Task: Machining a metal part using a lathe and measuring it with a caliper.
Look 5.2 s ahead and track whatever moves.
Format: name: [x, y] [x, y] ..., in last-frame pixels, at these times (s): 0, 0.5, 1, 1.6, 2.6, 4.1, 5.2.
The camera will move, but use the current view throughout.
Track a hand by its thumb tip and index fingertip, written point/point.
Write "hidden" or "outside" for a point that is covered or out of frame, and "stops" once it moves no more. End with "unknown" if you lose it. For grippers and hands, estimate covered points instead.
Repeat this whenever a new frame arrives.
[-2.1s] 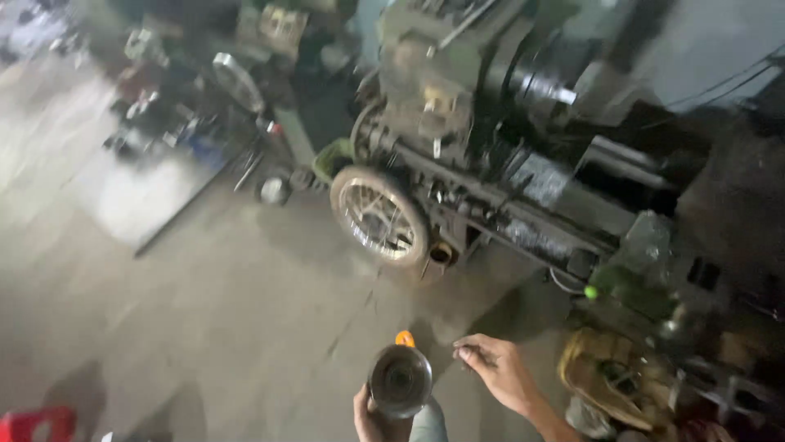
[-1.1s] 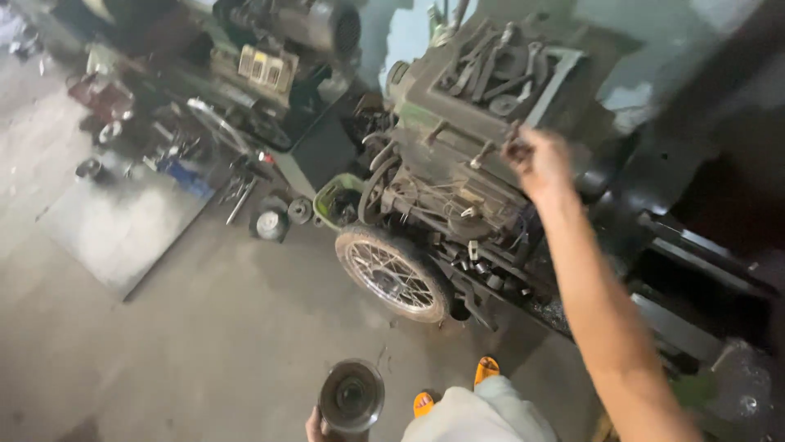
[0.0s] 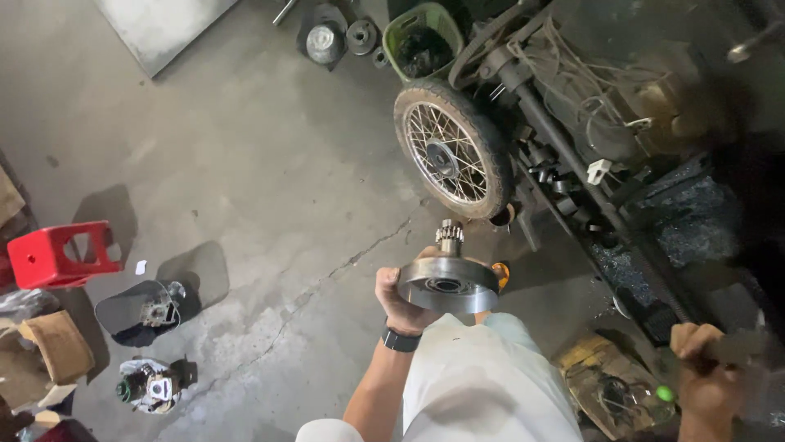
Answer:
round steel clutch drum with geared shaft: [448, 277] [440, 254] [443, 260] [464, 270] [443, 270] [431, 269] hidden
steel vernier caliper: [726, 350] [663, 387] [640, 358] [536, 307] [519, 310] [512, 313] [744, 283]
left hand: [394, 272]/[439, 253] [383, 252]/[428, 240] [398, 250]/[430, 245] [421, 260]/[458, 245] [394, 263]/[447, 255] [385, 251]/[425, 245] unknown
right hand: [717, 360]/[683, 362] [666, 362]/[668, 329] [630, 361]/[632, 300] [541, 327]/[569, 310] [536, 325]/[533, 296] [528, 337]/[521, 306] [700, 309]/[671, 323]

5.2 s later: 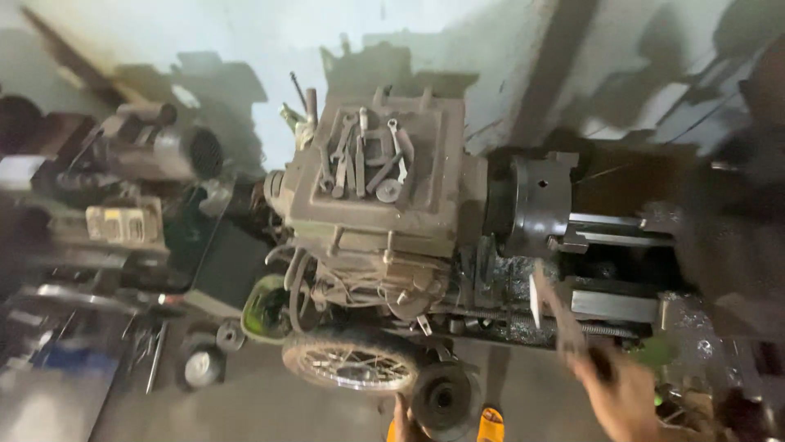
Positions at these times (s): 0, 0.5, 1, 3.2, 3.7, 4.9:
steel vernier caliper: [564, 322] [447, 130] [453, 124] hidden hidden hidden
right hand: [571, 357]/[576, 374] [450, 155]/[454, 143] [553, 307]/[554, 297] outside outside outside

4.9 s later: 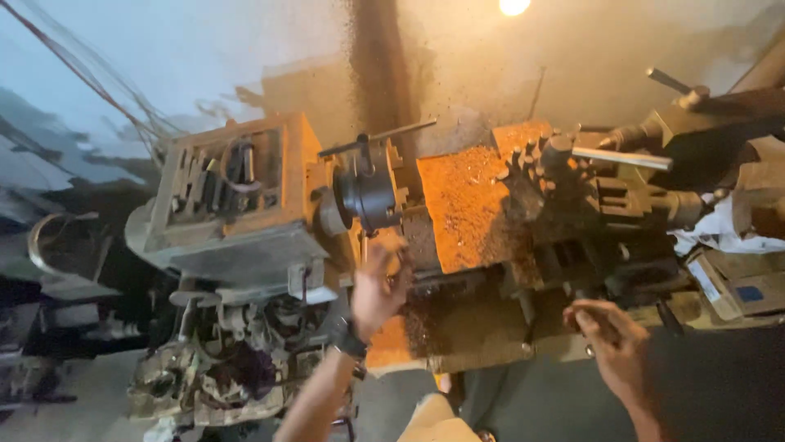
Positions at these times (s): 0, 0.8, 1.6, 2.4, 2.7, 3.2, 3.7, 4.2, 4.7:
T-handle chuck key: [364, 144] [372, 221] [405, 261] [394, 207] [416, 202] [416, 202] [405, 263] [392, 330] [244, 145]
left hand: [404, 263]/[403, 247] [388, 239]/[384, 236] [400, 251]/[395, 250] [409, 233]/[418, 250] [434, 249]/[432, 257] [489, 207]/[494, 212] [398, 246]/[399, 252] [398, 318]/[390, 320] [225, 111]/[231, 130]
right hand: [581, 318]/[573, 306] [543, 45]/[553, 30] [544, 47]/[555, 31] [552, 34]/[557, 20] [570, 35]/[579, 22] [593, 53]/[604, 42] [569, 53]/[569, 39] [523, 49]/[529, 38] [479, 78]/[476, 81]

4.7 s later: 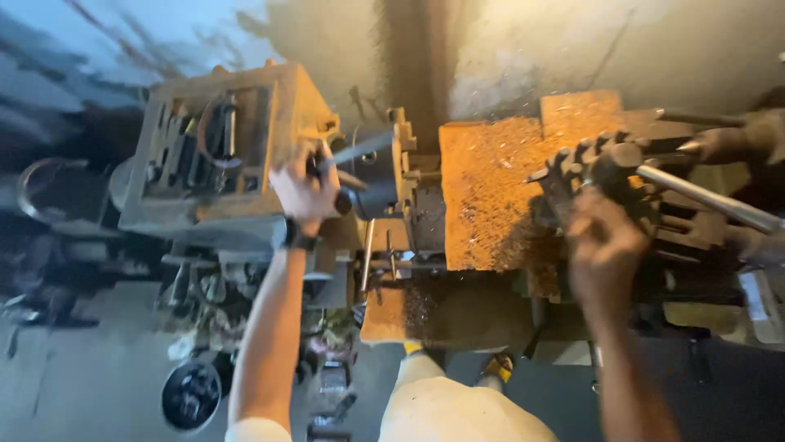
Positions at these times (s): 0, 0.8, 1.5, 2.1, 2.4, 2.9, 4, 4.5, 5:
T-handle chuck key: [329, 163] [460, 144] [441, 149] [401, 212] stops
square tool post with bolts: [591, 184] [591, 184] [591, 184] [601, 261] [618, 260] [727, 260] [727, 191] stops
steel tool post locking lever: [699, 195] [699, 195] [699, 195] [719, 243] [711, 217] outside outside outside outside
left hand: [323, 144]/[323, 165] [529, 228]/[525, 218] [512, 61]/[509, 38] [563, 251]/[571, 219] [598, 241]/[596, 223] outside [675, 270]/[685, 276] [571, 246]/[652, 232] [498, 236]/[510, 267]
right hand: [572, 207]/[568, 202] [491, 322]/[497, 301] [643, 401]/[646, 387] outside outside outside outside outside outside

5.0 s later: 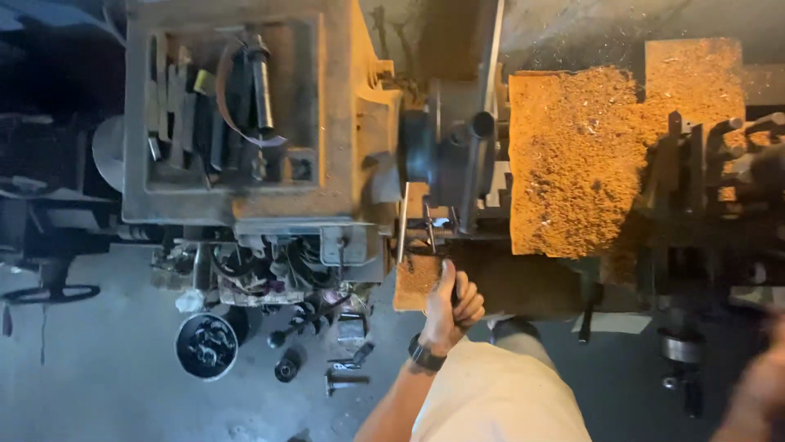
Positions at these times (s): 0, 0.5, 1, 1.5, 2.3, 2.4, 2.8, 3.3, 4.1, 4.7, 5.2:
T-handle chuck key: [481, 126] [481, 126] [348, 138] [346, 128] [336, 113] [335, 111] [346, 111] [331, 126] [352, 169] [417, 137] [452, 119]
round lathe chuck: [461, 147] [461, 147] [367, 167] [377, 163] [373, 183] [365, 156] [363, 112] [362, 135] [346, 174] [382, 172] [406, 171]
steel tool post locking lever: [763, 166] [683, 186] stops
left hand: [443, 262]/[455, 296] [397, 229]/[388, 209] [390, 142]/[377, 130] [396, 146]/[386, 138] [392, 132]/[378, 117] [388, 132]/[374, 117] [385, 140]/[379, 127] [389, 147]/[376, 131] [368, 155]/[353, 125] [438, 85]/[452, 125] unknown
right hand: outside/[771, 316] [470, 262]/[467, 231] [428, 134]/[434, 109] [350, 118]/[374, 64] [309, 99]/[313, 110] [311, 10]/[337, 28] [320, 152]/[278, 114] [273, 208]/[249, 129] outside unknown

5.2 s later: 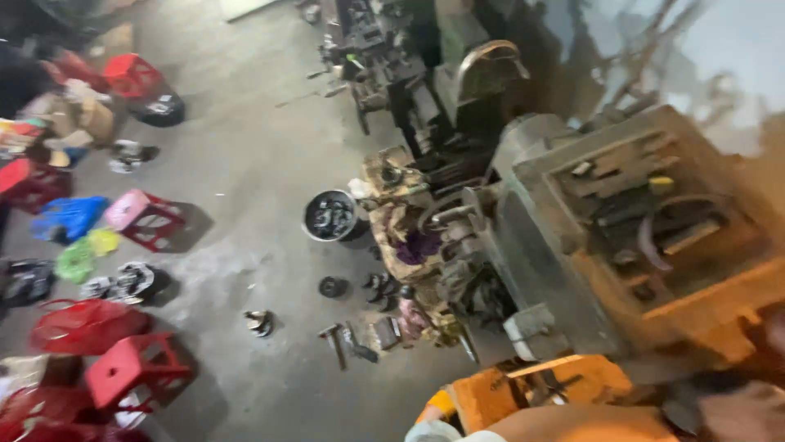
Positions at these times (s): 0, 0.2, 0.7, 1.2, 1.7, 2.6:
T-handle chuck key: outside outside outside [730, 303] [761, 340] [664, 245]
round lathe chuck: [724, 397] [725, 405] outside [768, 323] outside outside

